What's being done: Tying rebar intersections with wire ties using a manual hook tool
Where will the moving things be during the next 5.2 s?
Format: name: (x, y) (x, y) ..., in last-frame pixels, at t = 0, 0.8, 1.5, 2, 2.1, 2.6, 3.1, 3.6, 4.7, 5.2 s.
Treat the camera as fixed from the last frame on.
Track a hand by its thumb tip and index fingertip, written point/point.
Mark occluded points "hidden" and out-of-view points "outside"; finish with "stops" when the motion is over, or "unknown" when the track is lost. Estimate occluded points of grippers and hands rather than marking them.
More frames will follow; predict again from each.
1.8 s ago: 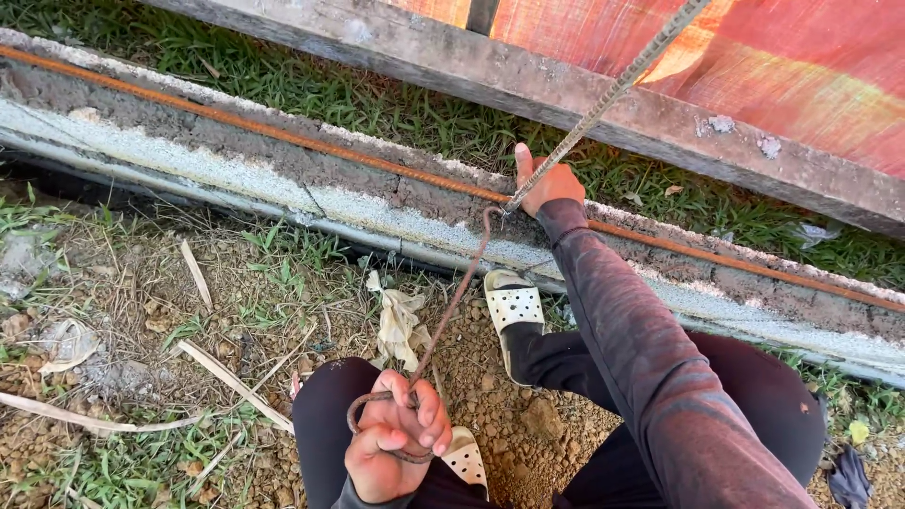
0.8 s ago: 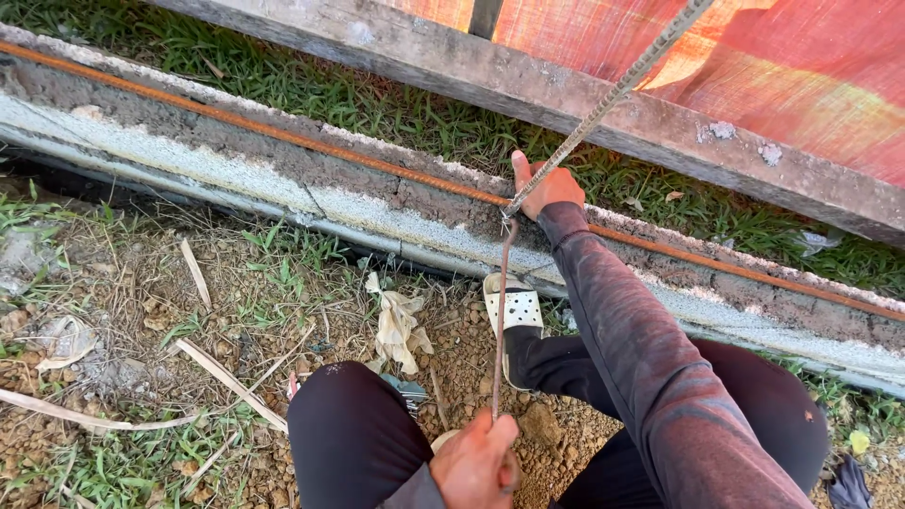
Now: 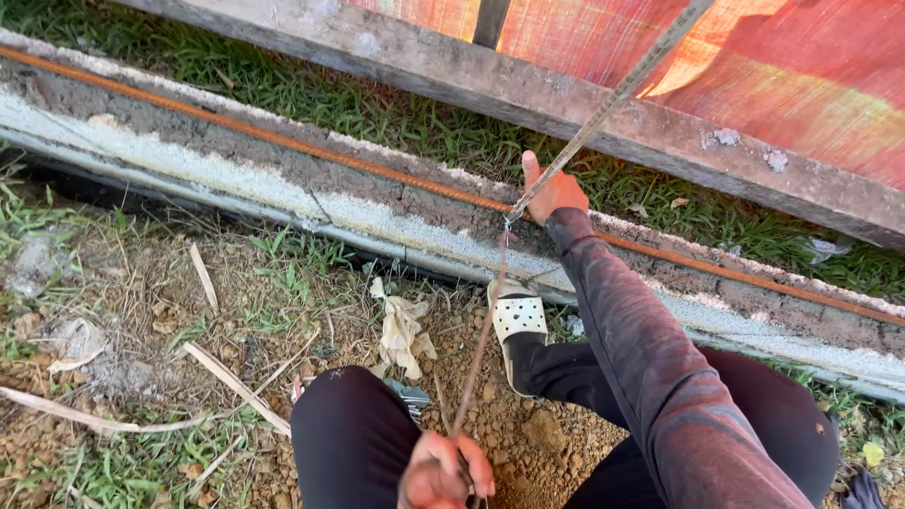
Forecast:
rusty metal hook tool: (478, 361) (456, 353) (446, 337) (409, 303) (409, 301) (379, 275) (371, 251) (381, 265) outside outside
bundle of silver wire ties: (407, 396) (407, 396) (407, 396) (407, 396) (407, 396) (407, 396) (407, 396) (407, 396) (266, 416) (239, 412)
silver wire tie: (508, 223) (505, 232) (515, 225) (517, 208) (518, 205) (513, 206) (506, 211) (506, 209) (129, 376) (129, 376)
left hand: (442, 487)/(452, 469) (428, 465)/(421, 426) (405, 459)/(413, 424) (327, 398)/(348, 381) (322, 392)/(346, 375) (280, 321)/(305, 321) (267, 274)/(290, 272) (273, 312)/(321, 297) outside outside
right hand: (530, 158)/(535, 197) (523, 163)/(532, 206) (516, 170)/(531, 205) (499, 234)/(501, 195) (496, 232)/(504, 191) (484, 224)/(503, 195) (485, 216)/(506, 202) (483, 229)/(508, 204) (281, 431)/(285, 394) (254, 444)/(236, 414)

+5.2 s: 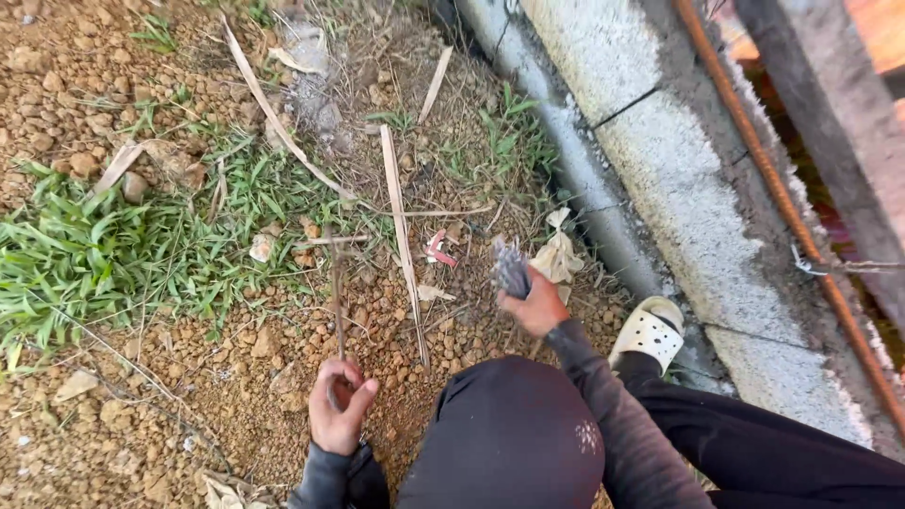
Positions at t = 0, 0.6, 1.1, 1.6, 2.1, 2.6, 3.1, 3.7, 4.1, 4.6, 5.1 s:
rusty metal hook tool: (339, 322) (433, 233) (55, 386) (320, 304) (524, 407) outside outside outside outside outside (745, 59)
bundle of silver wire ties: (512, 273) (500, 354) (549, 301) (717, 220) (793, 396) outside stops
silver wire tie: hidden hidden (307, 440) (430, 437) outside outside outside outside outside outside outside
left hand: (373, 386)/(359, 382) (463, 362)/(455, 359) (200, 477)/(216, 487) (348, 427)/(350, 446) outside outside outside (642, 5)/(634, 27) outside outside (634, 138)/(663, 113)
right hand: (505, 305)/(504, 271) (543, 391)/(507, 346) (562, 337)/(546, 308) (691, 238)/(715, 233) (731, 406)/(791, 403) outside unknown

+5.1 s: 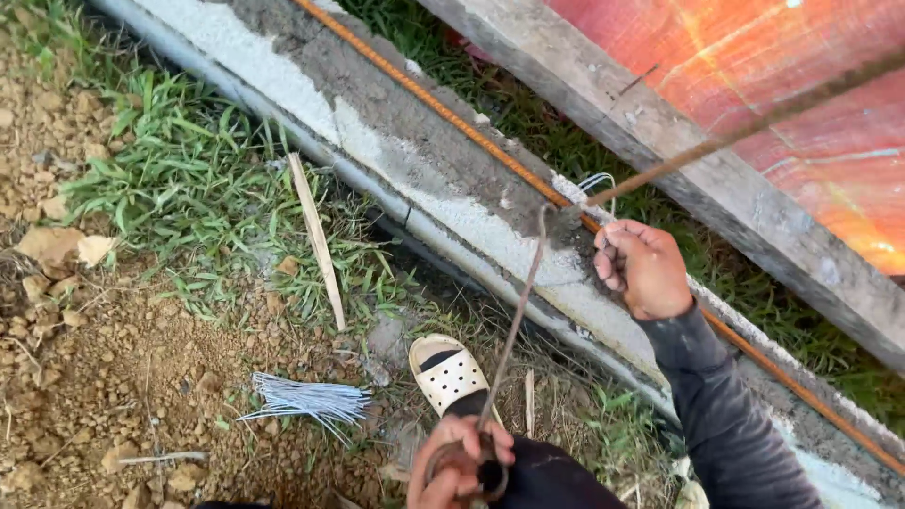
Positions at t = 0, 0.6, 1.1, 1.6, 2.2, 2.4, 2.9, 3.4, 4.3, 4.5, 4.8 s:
rusty metal hook tool: (509, 346) (543, 209) (518, 238) (527, 238) (511, 238) (506, 243) (511, 235) (477, 233) (461, 245) (459, 268) (454, 287)
silver wire tie: (597, 195) (759, 164) (645, 124) (638, 128) (594, 177) (593, 176) (594, 186) (584, 176) (590, 164) (584, 180) (575, 151)
left hand: (464, 481)/(474, 451) (467, 393)/(471, 384) (484, 341)/(494, 339) (480, 347)/(493, 337) (470, 386)/(482, 364) (467, 387)/(478, 365) (466, 347)/(482, 323) (445, 348)/(456, 329) (425, 361)/(438, 337) (421, 385)/(437, 368) (428, 427)/(437, 399)
right hand: (612, 231)/(602, 241) (719, 201)/(707, 204) (645, 163)/(644, 156) (627, 188)/(625, 184) (609, 210)/(605, 227) (604, 211)/(600, 222) (620, 213)/(634, 230) (620, 183)/(590, 150) (617, 171)/(604, 160) (611, 177)/(590, 166) (608, 154)/(590, 142)

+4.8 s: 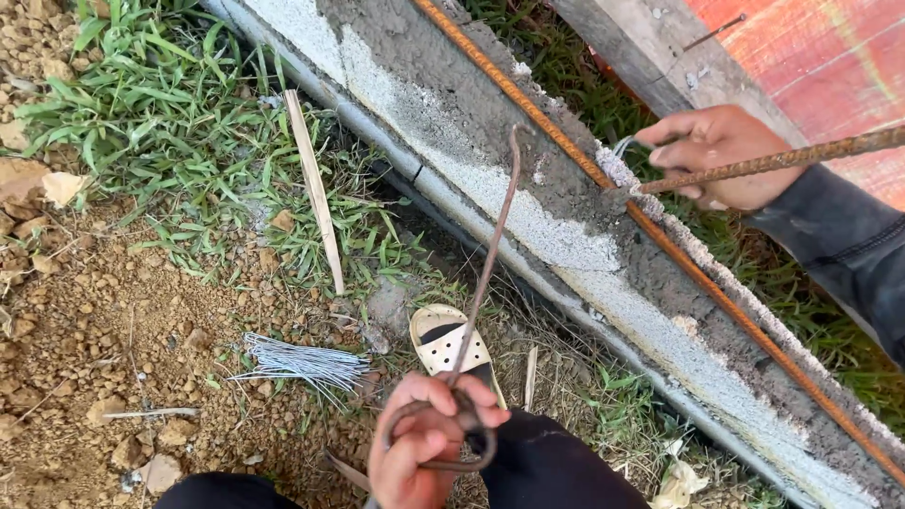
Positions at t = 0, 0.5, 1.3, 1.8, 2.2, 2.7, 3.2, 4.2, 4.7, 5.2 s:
rusty metal hook tool: (482, 287) (486, 288) (516, 318) (523, 331) (553, 356) (537, 328) (534, 364) (511, 341) (515, 333) (535, 325)
silver wire tie: (624, 147) (625, 142) (617, 184) (615, 188) (638, 187) (620, 201) (614, 209) (580, 206) (585, 203) (619, 201)
left hand: (440, 439)/(451, 409) (422, 429)/(436, 397) (437, 473)/(448, 446) (439, 461)/(452, 442) (457, 475)/(469, 459) (452, 456)/(461, 439) (463, 476)/(467, 468) (462, 450)/(467, 447) (395, 422)/(419, 350) (436, 413)/(456, 398)
right hand: (662, 156)/(640, 139) (653, 169)/(636, 135) (652, 197)/(622, 184) (658, 188)/(634, 179) (680, 191)/(686, 212) (681, 214)/(677, 217) (685, 232)/(673, 240) (619, 228)/(577, 228) (601, 224)/(578, 217) outside

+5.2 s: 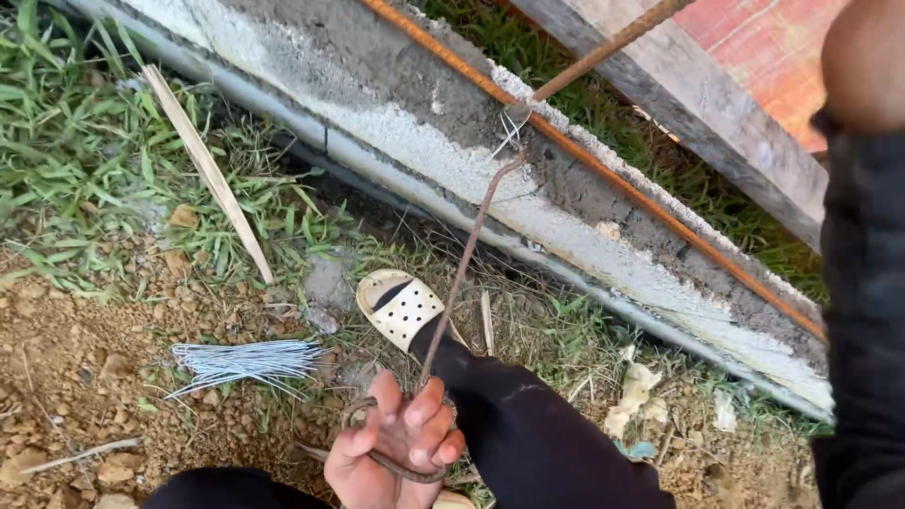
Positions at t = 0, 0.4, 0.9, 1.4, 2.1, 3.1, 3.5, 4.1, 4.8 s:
rusty metal hook tool: (451, 300) (458, 313) (460, 307) (473, 285) (464, 295) (467, 271) (426, 293) (446, 302) (412, 283)
silver wire tie: (511, 131) (525, 149) (509, 141) (499, 129) (503, 122) (490, 125) (485, 129) (483, 126) (479, 115)
left hand: (368, 430)/(385, 407) (383, 441)/(395, 421) (427, 466)/(415, 427) (445, 474)/(444, 379) (395, 434)/(411, 417) (447, 386)/(427, 379) (405, 460)/(392, 431) (398, 435)/(392, 405) (378, 437)/(396, 415)
right hand: (817, 49)/(843, 24) (561, 89)/(556, 80) (532, 83)/(532, 92) (523, 86)/(523, 99) (559, 15)/(561, 8) (528, 76)/(529, 70) (523, 65)/(520, 68) (514, 69)/(515, 67) (515, 63)/(521, 65)

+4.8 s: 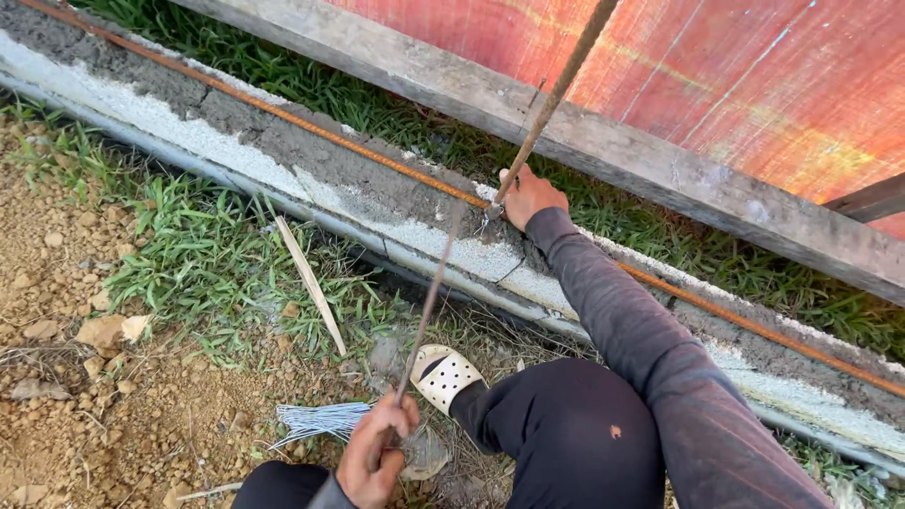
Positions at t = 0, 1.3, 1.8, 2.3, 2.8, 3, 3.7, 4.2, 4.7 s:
rusty metal hook tool: (421, 332) (456, 339) (418, 322) (407, 308) (420, 328) (413, 318) (470, 224) (416, 311) (436, 314)
silver wire tie: (489, 215) (485, 221) (483, 229) (481, 238) (483, 236) (488, 229) (484, 225) stops
left hand: (390, 458)/(402, 434) (436, 453)/(427, 424) (360, 401)/(372, 399) (323, 409)/(365, 345) (332, 367)/(349, 369) (334, 371)/(336, 367) (474, 233)/(479, 212) (382, 407)/(388, 402) (425, 421)/(433, 400)
right hand: (505, 176)/(516, 178) (506, 180)/(517, 181) (519, 187)/(523, 184) (522, 190)/(528, 192) (518, 191)/(523, 193) (519, 193)/(525, 197) (524, 189)/(521, 193) (519, 194)/(525, 202) (516, 197)/(521, 203)

